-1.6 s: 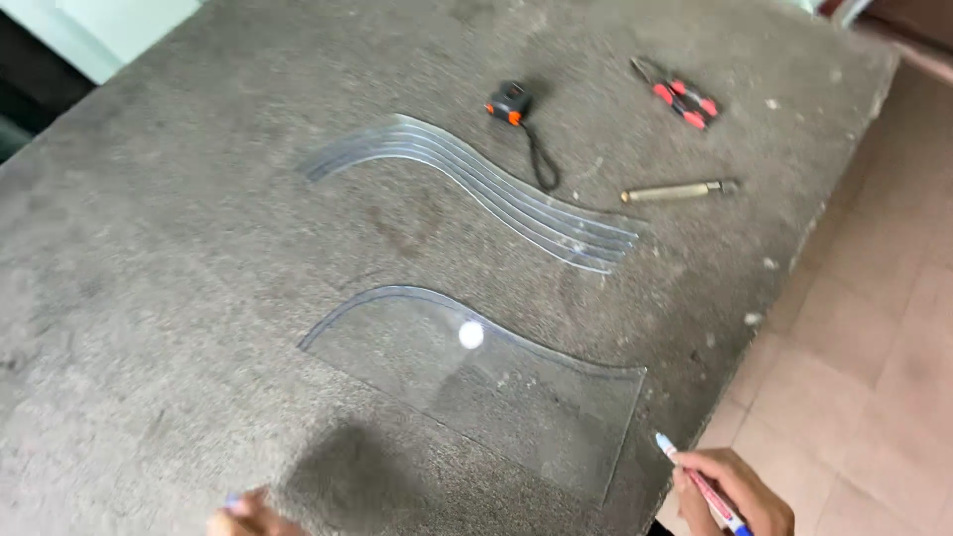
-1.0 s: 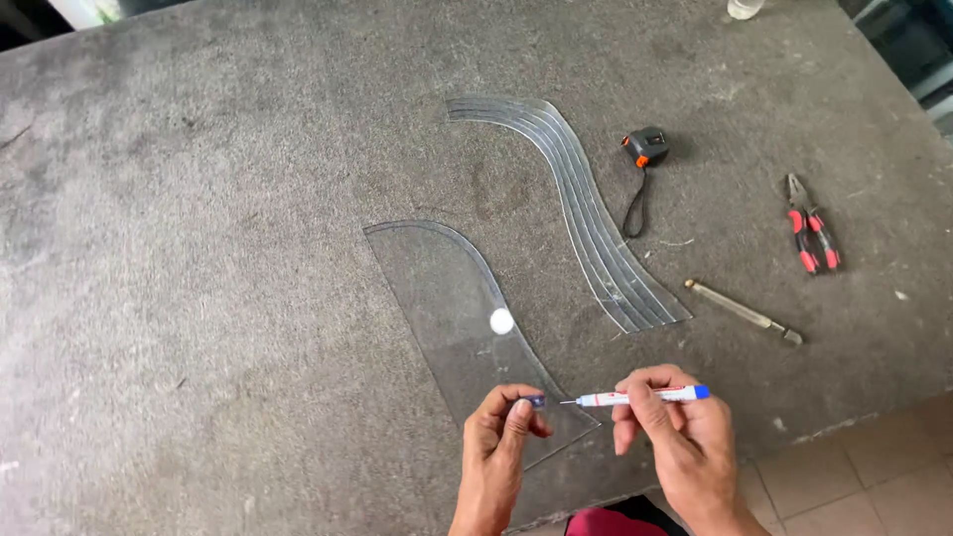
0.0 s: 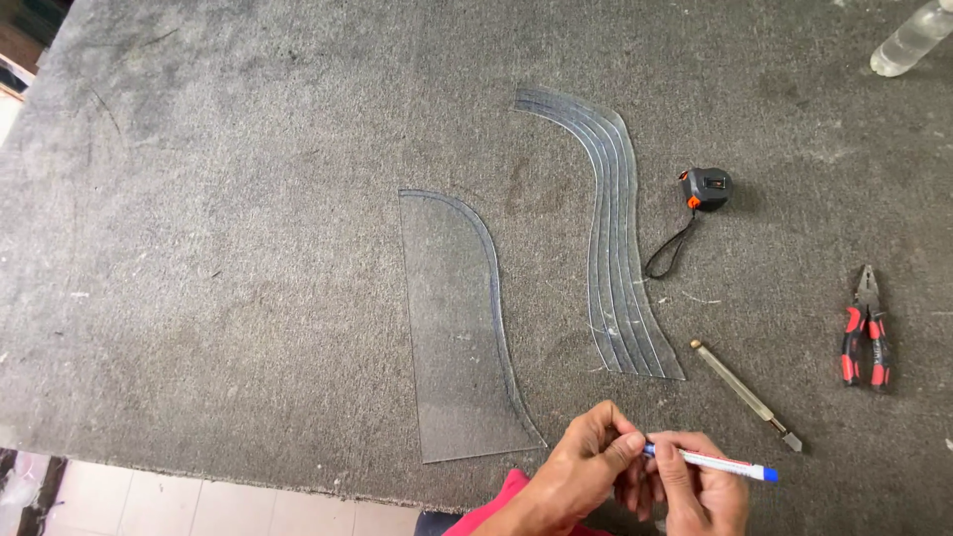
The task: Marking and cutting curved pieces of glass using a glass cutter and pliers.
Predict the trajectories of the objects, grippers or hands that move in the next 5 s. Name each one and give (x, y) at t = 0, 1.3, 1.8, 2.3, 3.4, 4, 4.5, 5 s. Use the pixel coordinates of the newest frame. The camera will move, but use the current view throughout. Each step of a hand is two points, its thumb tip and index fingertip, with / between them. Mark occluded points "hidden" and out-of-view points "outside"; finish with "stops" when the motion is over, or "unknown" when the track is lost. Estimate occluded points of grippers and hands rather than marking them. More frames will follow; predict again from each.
white and blue marker pen: (712, 462) (766, 333) stops
pen-style glass cutter: (746, 395) (746, 395) (743, 386) outside outside outside (911, 482) (699, 424)
left hand: (641, 436)/(632, 440) (696, 501)/(690, 482) unknown
right hand: (667, 448)/(653, 444) (708, 474)/(690, 484) (759, 413)/(773, 408) outside outside/(926, 528) outside (892, 451)/(887, 457) (648, 442)/(650, 449)

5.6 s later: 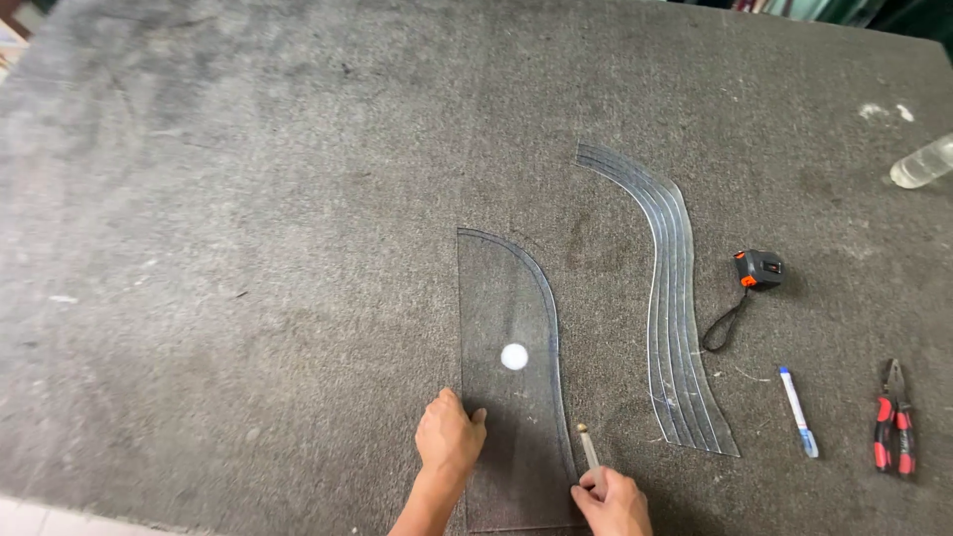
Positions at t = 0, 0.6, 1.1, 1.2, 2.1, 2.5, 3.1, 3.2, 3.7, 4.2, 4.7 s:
pen-style glass cutter: (591, 459) (646, 321) (571, 228) (572, 227) (546, 218) (547, 214) (546, 211) (547, 211) (548, 212) stops
glass sheet with curved edge: (512, 380) (519, 374) (531, 371) stops
left hand: (480, 409)/(454, 403) (480, 385)/(450, 330) (486, 394)/(450, 330) (485, 396)/(449, 331) (483, 387)/(447, 324) (483, 383)/(448, 322) (483, 380)/(447, 320) (483, 380)/(448, 320) (485, 377)/(449, 318) stops
right hand: (577, 486)/(588, 482) (622, 311)/(612, 326) (544, 241)/(542, 239) (540, 241)/(540, 240) (518, 233)/(525, 230) (516, 228)/(527, 226) (516, 225)/(523, 223) (517, 225)/(524, 223) stops

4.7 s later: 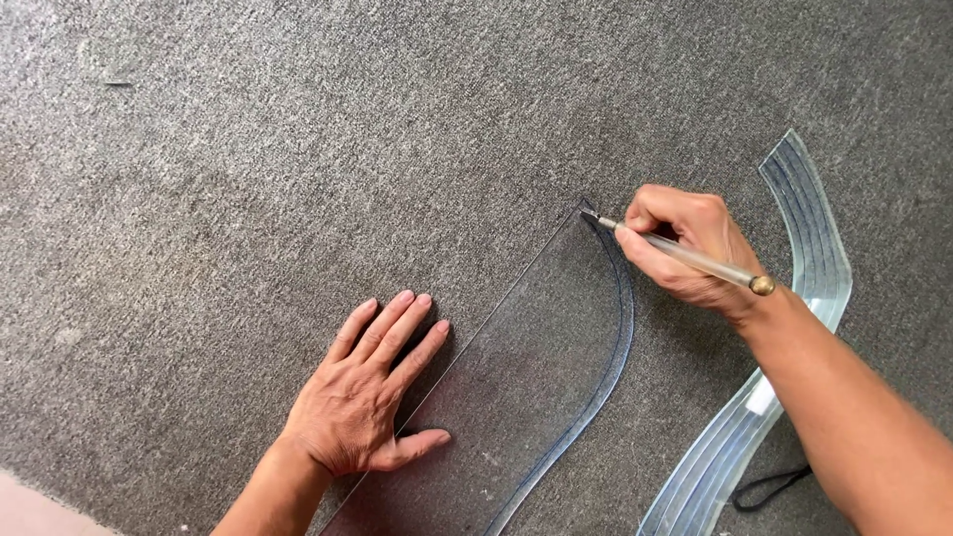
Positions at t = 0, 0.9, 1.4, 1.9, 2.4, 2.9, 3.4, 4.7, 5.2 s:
pen-style glass cutter: (679, 252) (693, 280) (698, 303) (699, 328) (698, 348) (689, 363) (687, 378) (658, 429) (639, 451)
left hand: (455, 436)/(444, 320) (456, 428)/(445, 312) (459, 423)/(448, 308) (461, 416)/(451, 304) (462, 404)/(457, 298) (472, 404)/(471, 299) (295, 290)/(243, 214) (279, 267)/(218, 203) (291, 260)/(230, 194)
right hand: (619, 234)/(647, 239) (636, 257)/(662, 265) (644, 275)/(668, 286) (648, 293)/(666, 309) (650, 310)/(663, 327) (651, 323)/(663, 343) (656, 336)/(668, 360) (632, 383)/(636, 407) (621, 400)/(621, 423)

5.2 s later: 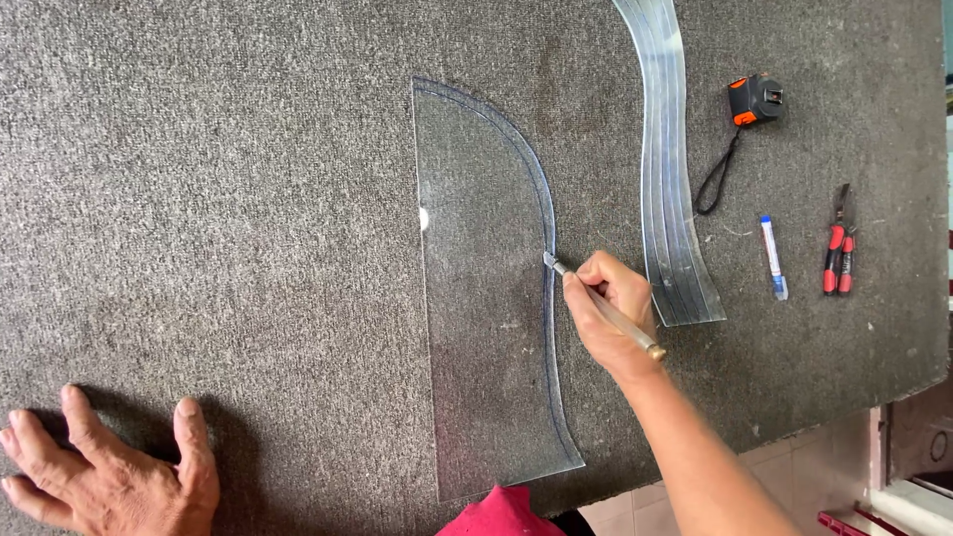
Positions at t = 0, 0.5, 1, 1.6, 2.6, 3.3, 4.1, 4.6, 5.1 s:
pen-style glass cutter: (603, 305) (596, 328) (596, 358) (593, 395) (606, 452) (604, 499) hidden hidden (707, 290)
glass sheet with curved edge: (487, 290) (487, 290) (487, 290) (487, 290) (487, 290) (487, 290) (487, 290) (487, 290) (509, 367)
left hand: (190, 400)/(65, 394) (183, 408)/(55, 405) (180, 407)/(53, 403) (175, 403)/(48, 398) (178, 399)/(40, 397) (160, 385)/(29, 378) unknown
right hand: (565, 275)/(577, 294) (556, 298)/(569, 319) (555, 326)/(569, 347) (554, 363)/(572, 385) (565, 421)/(587, 441) (568, 471)/(596, 490) (575, 299)/(574, 302) unknown

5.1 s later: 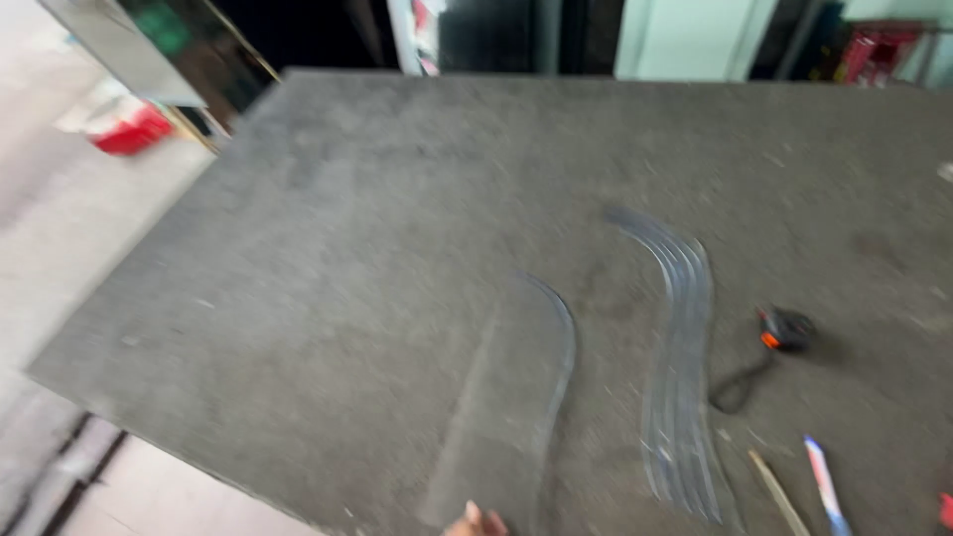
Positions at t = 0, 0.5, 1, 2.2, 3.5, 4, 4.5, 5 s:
glass sheet with curved edge: (506, 405) (500, 387) (499, 387) (496, 383) (504, 406) (468, 406) (441, 406) (466, 380)
red and black pliers: (946, 511) (854, 500) outside (576, 522) outside (671, 532) (903, 477) (925, 505)
thin curved glass strip: hidden hidden hidden hidden (567, 417) (578, 384) (562, 380) (543, 391)
left hand: (459, 487)/(470, 497) (465, 503)/(474, 513) (475, 504)/(484, 520) (471, 507)/(483, 521) (472, 524)/outside unknown
right hand: (878, 478)/(862, 465) outside outside (632, 525)/(615, 527) outside outside (900, 515)/(906, 517) outside

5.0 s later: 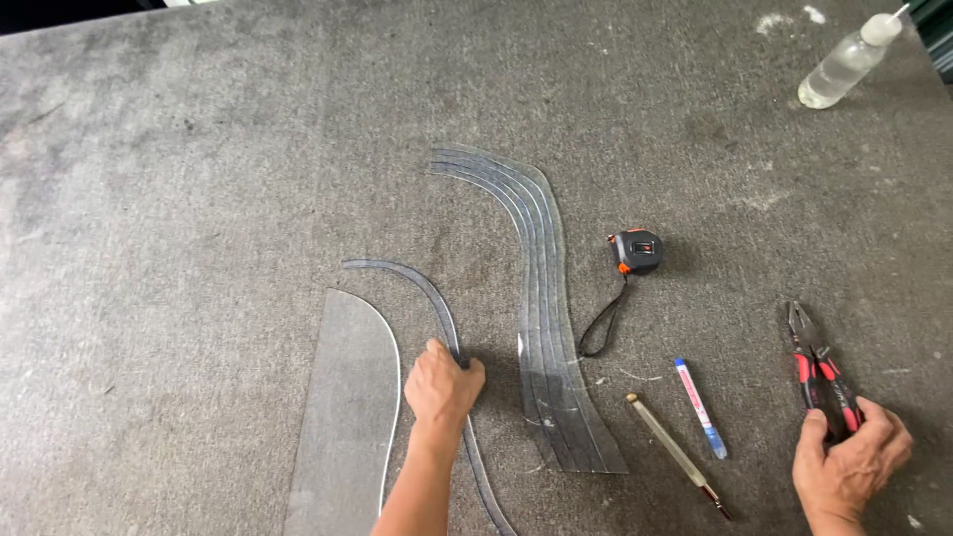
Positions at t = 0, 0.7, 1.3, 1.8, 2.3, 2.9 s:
thin curved glass strip: (459, 365) (482, 310) (504, 309) (508, 311) (522, 314) (522, 314)
left hand: (474, 358)/(443, 358) (495, 307)/(480, 297) (506, 287)/(493, 290) (498, 303)/(503, 299) (518, 341)/(505, 312) (558, 479)/(521, 369)

